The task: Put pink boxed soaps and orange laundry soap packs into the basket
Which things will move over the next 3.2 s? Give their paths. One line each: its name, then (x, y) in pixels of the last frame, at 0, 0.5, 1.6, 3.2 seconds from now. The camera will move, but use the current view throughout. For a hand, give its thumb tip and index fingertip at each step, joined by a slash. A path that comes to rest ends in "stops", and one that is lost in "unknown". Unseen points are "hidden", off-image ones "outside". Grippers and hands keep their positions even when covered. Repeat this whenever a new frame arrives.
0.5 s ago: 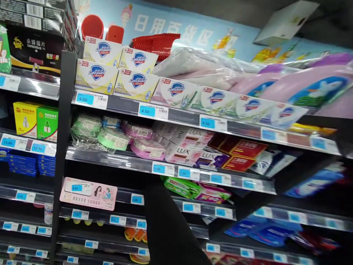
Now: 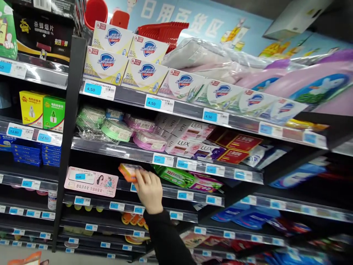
orange laundry soap pack: (131, 173) outside outside hidden
right hand: (135, 177)/(133, 172) (92, 263)/(90, 248) outside unknown

